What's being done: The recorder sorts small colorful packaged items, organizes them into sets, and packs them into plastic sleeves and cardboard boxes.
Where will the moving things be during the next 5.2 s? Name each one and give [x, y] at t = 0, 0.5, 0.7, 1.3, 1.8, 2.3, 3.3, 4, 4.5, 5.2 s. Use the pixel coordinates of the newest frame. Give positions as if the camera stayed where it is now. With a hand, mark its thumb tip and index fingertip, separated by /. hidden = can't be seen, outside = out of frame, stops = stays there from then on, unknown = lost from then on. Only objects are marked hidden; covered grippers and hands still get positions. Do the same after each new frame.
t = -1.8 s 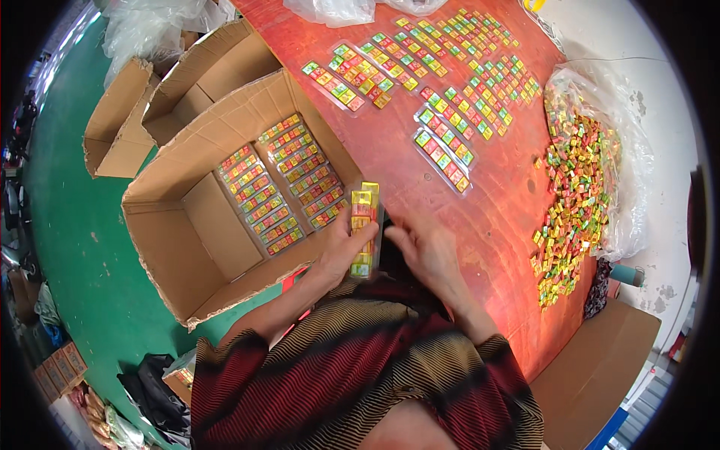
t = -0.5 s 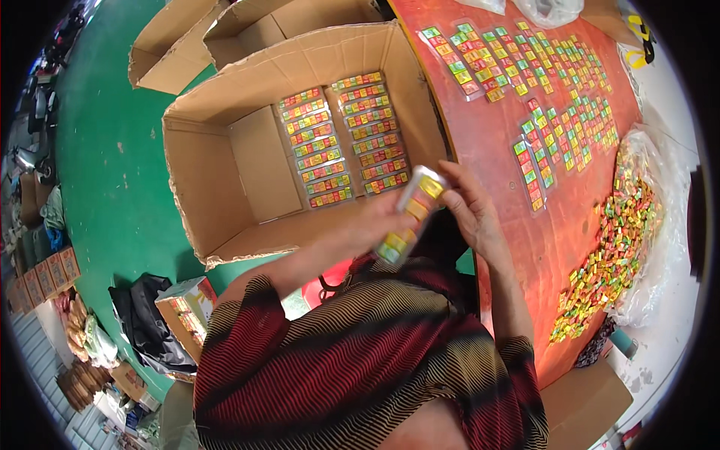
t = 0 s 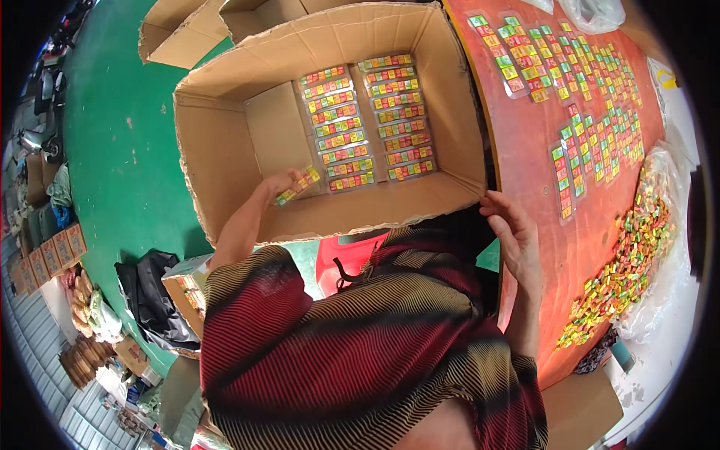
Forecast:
clear pack of colorful items: [562, 182] [562, 182] [562, 182] [562, 182] [548, 182] [539, 214] [534, 208] [536, 209] [536, 214] hidden
clear pack of colorful items: [574, 162] [574, 162] [574, 162] [574, 162] [568, 174] [549, 211] hidden hidden hidden hidden
clear pack of colorful items: [582, 138] [582, 138] [582, 138] [582, 138] [579, 163] [564, 195] [549, 211] [549, 219] [546, 223] [541, 219]
left hand: [304, 190]/[305, 181] [299, 203]/[300, 189] [304, 201]/[303, 193] [310, 141]/[308, 131] [526, 224]/[546, 192] [527, 211]/[539, 185] [531, 203]/[526, 159] [533, 197]/[529, 158] [534, 200]/[536, 172] [544, 208]/[537, 181]
right hand: [493, 219]/[490, 194] [490, 227]/[489, 203] [490, 228]/[489, 204] [582, 183]/[586, 172] [550, 180]/[566, 165] [564, 197]/[571, 190] [543, 212]/[550, 203] [547, 220]/[551, 212] [539, 220]/[543, 213] [533, 217]/[543, 209]

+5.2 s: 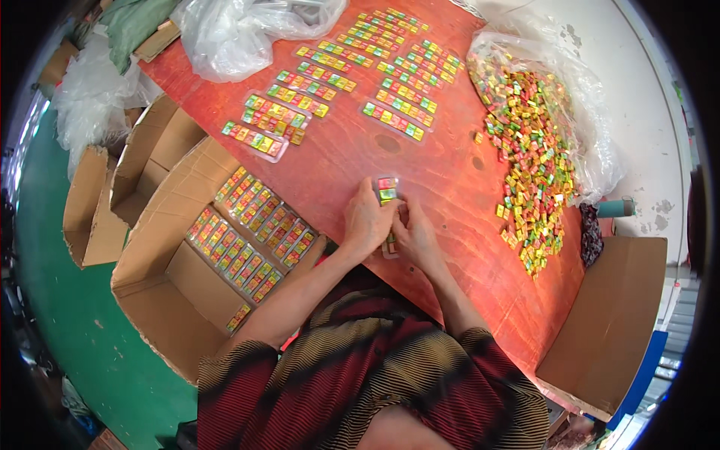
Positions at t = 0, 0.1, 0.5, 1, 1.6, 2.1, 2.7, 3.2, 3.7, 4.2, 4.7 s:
clear pack of colorful items: [388, 214] [392, 213] [343, 209] [238, 182] [258, 186] [261, 213] hidden hidden hidden hidden hidden
clear pack of colorful items: [273, 126] [273, 126] [273, 126] [267, 126] [311, 144] [257, 206] [282, 290] [301, 301] [288, 286] [256, 283] [217, 312]
left hand: [395, 200]/[376, 184] [397, 201]/[379, 186] [343, 197]/[336, 181] [231, 172]/[228, 159] [249, 176]/[244, 160] [236, 188]/[255, 177] [314, 272]/[309, 255] [339, 289]/[320, 263] [339, 283]/[310, 249] [303, 286]/[298, 261] [240, 315]/[235, 298]
right hand: [395, 214]/[401, 199] [392, 213]/[397, 195] [357, 188]/[355, 170] [287, 131]/[292, 123] [335, 147]/[343, 142] [289, 206]/[294, 205] [296, 262]/[281, 231] [305, 259]/[301, 261] [320, 237]/[304, 216] [285, 253]/[278, 233] [319, 278]/[307, 265]

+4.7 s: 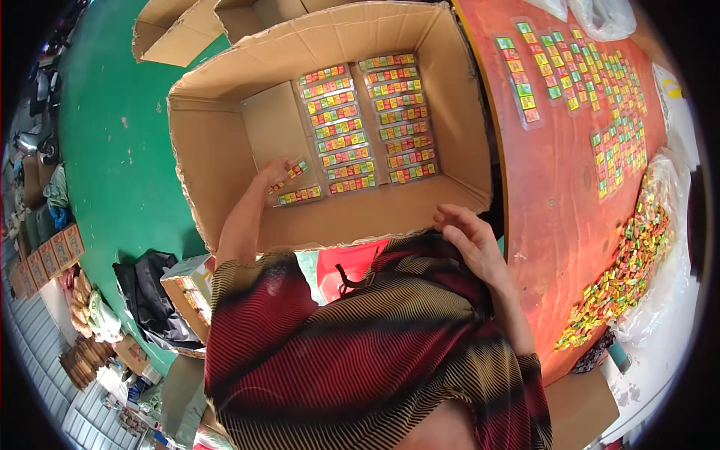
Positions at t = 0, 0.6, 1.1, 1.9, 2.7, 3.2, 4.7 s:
clear pack of colorful items: [288, 177] [311, 177] [301, 180] stops
clear pack of colorful items: [519, 80] [519, 80] [519, 80] [533, 115] [512, 140] [546, 165] [564, 166]
clear pack of colorful items: [540, 61] [540, 61] [540, 61] [532, 116] [525, 159] [525, 159] hidden
clear pack of colorful items: [560, 73] [560, 73] [560, 73] [546, 123] [536, 162] hidden hidden
clear pack of colorful items: [570, 67] [570, 67] [570, 67] [571, 131] [567, 170] [542, 166] hidden
left hand: [296, 185]/[300, 165] [312, 187]/[307, 173] [297, 169]/[283, 165] [506, 140]/[513, 100] [483, 143]/[467, 104] [508, 154]/[499, 125] [553, 161]/[532, 147]
right hand: [449, 230]/[443, 208] [451, 236]/[450, 216] [524, 166]/[524, 149] [534, 142]/[556, 125] [571, 181]/[568, 178] [547, 180]/[552, 176] [553, 169]/[552, 152]

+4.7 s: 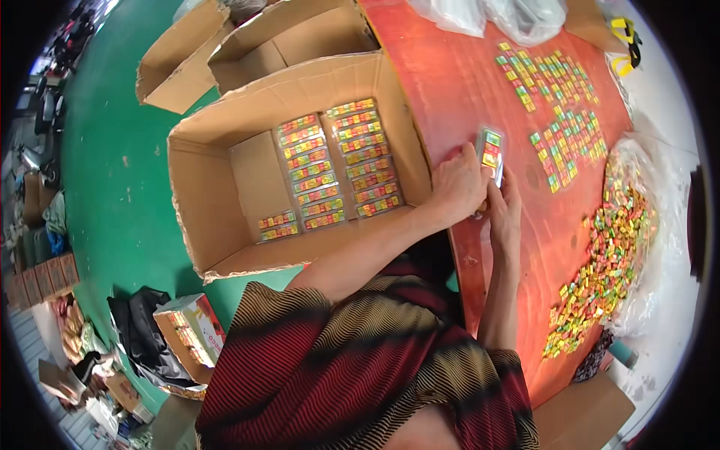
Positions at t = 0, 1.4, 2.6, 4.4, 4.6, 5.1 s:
clear pack of colorful items: [489, 166] [268, 201] [279, 212] hidden hidden [283, 213]
clear pack of colorful items: [546, 162] hidden hidden [491, 202] [476, 207] [456, 201]
clear pack of colorful items: [557, 157] hidden hidden [491, 197] [477, 204] [466, 191]
clear pack of colorful items: hidden hidden hidden [508, 191] [498, 199] [488, 189]
clear pack of colorful items: hidden hidden hidden [529, 167] [525, 187] [533, 191]
clear pack of colorful items: hidden hidden hidden [543, 170] [538, 189] [547, 199]
clear pack of colorful items: hidden hidden hidden [557, 167] [553, 187] [559, 195]
clear pack of colorful items: hidden hidden hidden [569, 174] [565, 196] [569, 198]
left hand: [490, 169]/[470, 162] [277, 205]/[275, 194] [288, 216]/[278, 202] [488, 221]/[508, 192] [471, 223]/[495, 193] [438, 193]/[422, 163]
right hand: [492, 176]/[492, 163] [404, 240]/[408, 201] [398, 259]/[397, 234] [551, 159]/[568, 160] [545, 183]/[566, 181] [474, 217]/[488, 200]

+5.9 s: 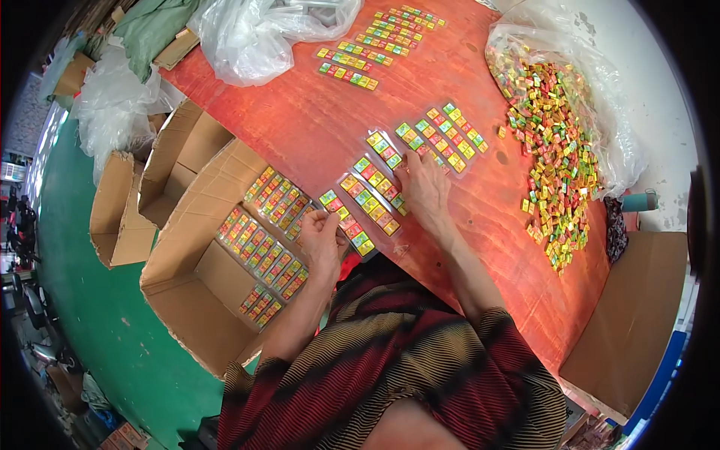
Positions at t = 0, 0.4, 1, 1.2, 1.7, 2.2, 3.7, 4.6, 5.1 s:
clear pack of colorful items: [347, 223] [362, 210] [363, 206] [363, 207] [367, 208] [366, 200] [252, 289] hidden hidden
clear pack of colorful items: [390, 157] [399, 161] [381, 191] [381, 194] [393, 194] hidden hidden hidden hidden
left hand: [336, 214]/[330, 214] [352, 204]/[346, 203] [364, 204]/[345, 191] [366, 206]/[349, 195] [364, 200]/[349, 194] [372, 197]/[355, 193] [258, 294]/[250, 281] [261, 284]/[254, 283] [237, 237]/[229, 228]
right hand: [401, 172]/[409, 158] [412, 167]/[415, 167] [388, 200]/[396, 190] [386, 206]/[397, 199] [393, 202]/[396, 193] [374, 220]/[384, 190] [377, 233]/[367, 210] [364, 246]/[354, 232] [475, 125]/[480, 113]

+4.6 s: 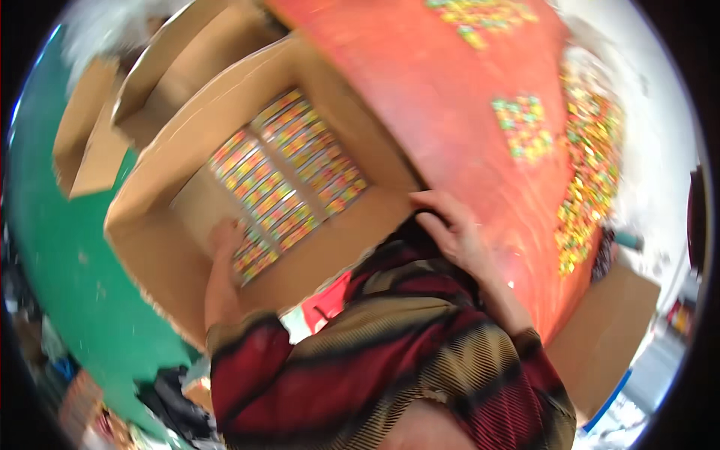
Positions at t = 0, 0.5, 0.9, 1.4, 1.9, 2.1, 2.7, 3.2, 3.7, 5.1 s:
clear pack of colorful items: [509, 129] [509, 129] [497, 134] [483, 132] [481, 129] [487, 133] [481, 131] [485, 132] hidden hidden
clear pack of colorful items: [525, 136] [525, 136] [509, 140] [498, 137] [498, 137] [498, 137] hidden hidden hidden hidden
clear pack of colorful items: [538, 123] [535, 121] [521, 135] [505, 125] [505, 129] [522, 131] [493, 134] [511, 138] [486, 135] [443, 133]
left hand: [247, 225]/[238, 223] [250, 169]/[242, 156] [494, 168]/[499, 136] [482, 168]/[485, 137] [481, 166]/[491, 134] [484, 156]/[493, 126] [481, 148]/[483, 124] [482, 145]/[484, 118] [485, 113]/[491, 116] [447, 114]/[446, 111]
right hand: [430, 215]/[422, 197] [538, 124]/[543, 115] [526, 133]/[525, 135] [510, 124]/[511, 124] [505, 127]/[507, 126] [519, 125]/[516, 122] [492, 132]/[497, 129] [509, 132]/[504, 126] [483, 129]/[474, 121] [448, 136]/[455, 109]

